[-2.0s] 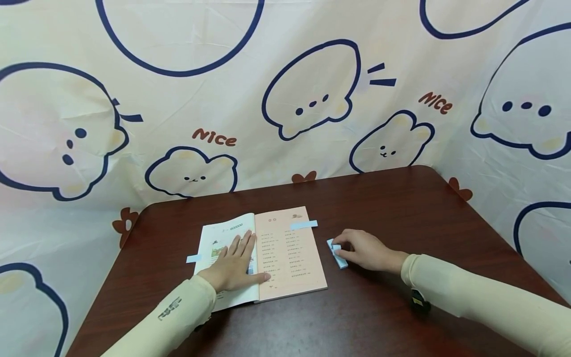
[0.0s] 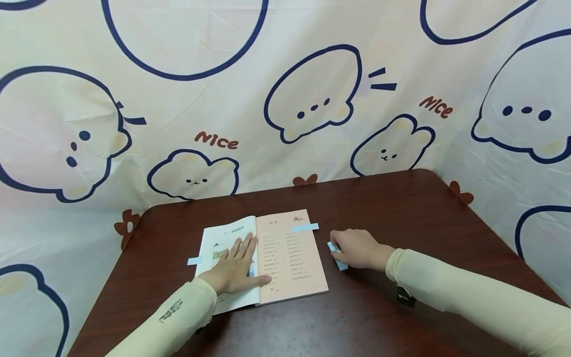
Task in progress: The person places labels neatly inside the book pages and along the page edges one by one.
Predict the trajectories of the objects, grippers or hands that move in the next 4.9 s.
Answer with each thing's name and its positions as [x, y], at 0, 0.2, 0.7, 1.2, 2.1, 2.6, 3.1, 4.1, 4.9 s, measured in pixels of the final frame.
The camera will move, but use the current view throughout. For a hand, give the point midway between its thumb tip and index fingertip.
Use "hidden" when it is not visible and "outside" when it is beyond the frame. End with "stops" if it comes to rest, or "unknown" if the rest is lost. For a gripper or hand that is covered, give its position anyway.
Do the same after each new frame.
light blue label strip: hidden hidden hidden [337, 245] [345, 238] stops

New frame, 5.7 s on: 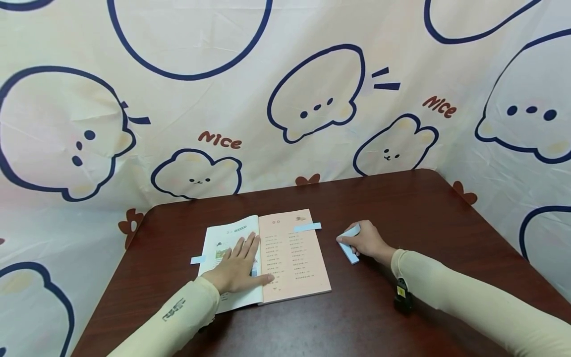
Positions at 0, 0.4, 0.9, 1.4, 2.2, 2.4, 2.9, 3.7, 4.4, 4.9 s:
light blue label strip: [350, 233] [350, 231] [349, 231] [350, 230] [351, 227] [353, 226] [354, 223] [347, 220] [334, 251] [333, 251]
right hand: [336, 238] [338, 239] [337, 240] [337, 239] [336, 233] [337, 234] [336, 230] [344, 216] [334, 226] [326, 246]

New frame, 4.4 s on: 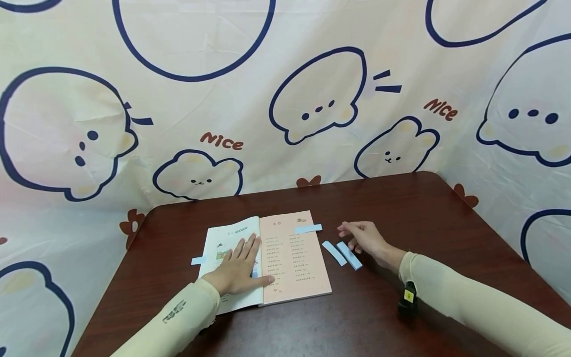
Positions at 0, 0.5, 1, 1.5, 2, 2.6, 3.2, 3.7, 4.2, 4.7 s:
light blue label strip: [335, 253] [334, 253] [336, 255] [336, 251] [334, 237] [337, 233] [342, 236] [336, 241] [339, 237] [334, 237]
right hand: [335, 227] [327, 248] [325, 250] [326, 241] [326, 234] [329, 233] stops

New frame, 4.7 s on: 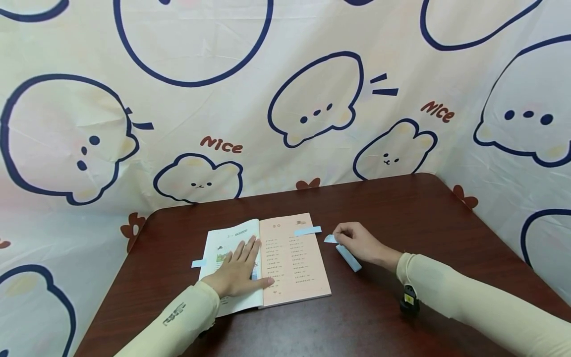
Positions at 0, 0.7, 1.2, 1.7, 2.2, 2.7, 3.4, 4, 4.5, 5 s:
light blue label strip: [333, 239] [332, 241] [328, 246] [324, 250] [317, 254] [313, 256] stops
right hand: [330, 238] [326, 242] [318, 249] [313, 253] [305, 256] [299, 259] stops

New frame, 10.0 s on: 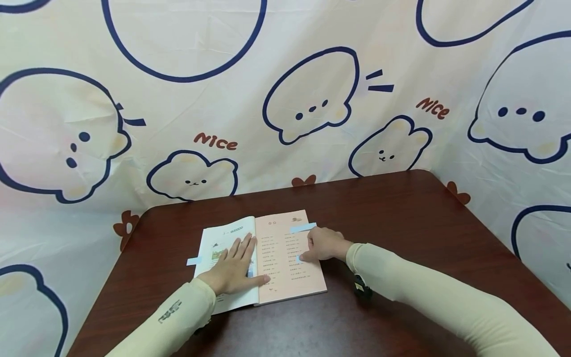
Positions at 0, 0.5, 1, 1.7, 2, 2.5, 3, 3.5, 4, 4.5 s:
right hand: [301, 256] [299, 254] [303, 253] [306, 254] [298, 254] [299, 255] [306, 255] [311, 254] [312, 253] [313, 246]

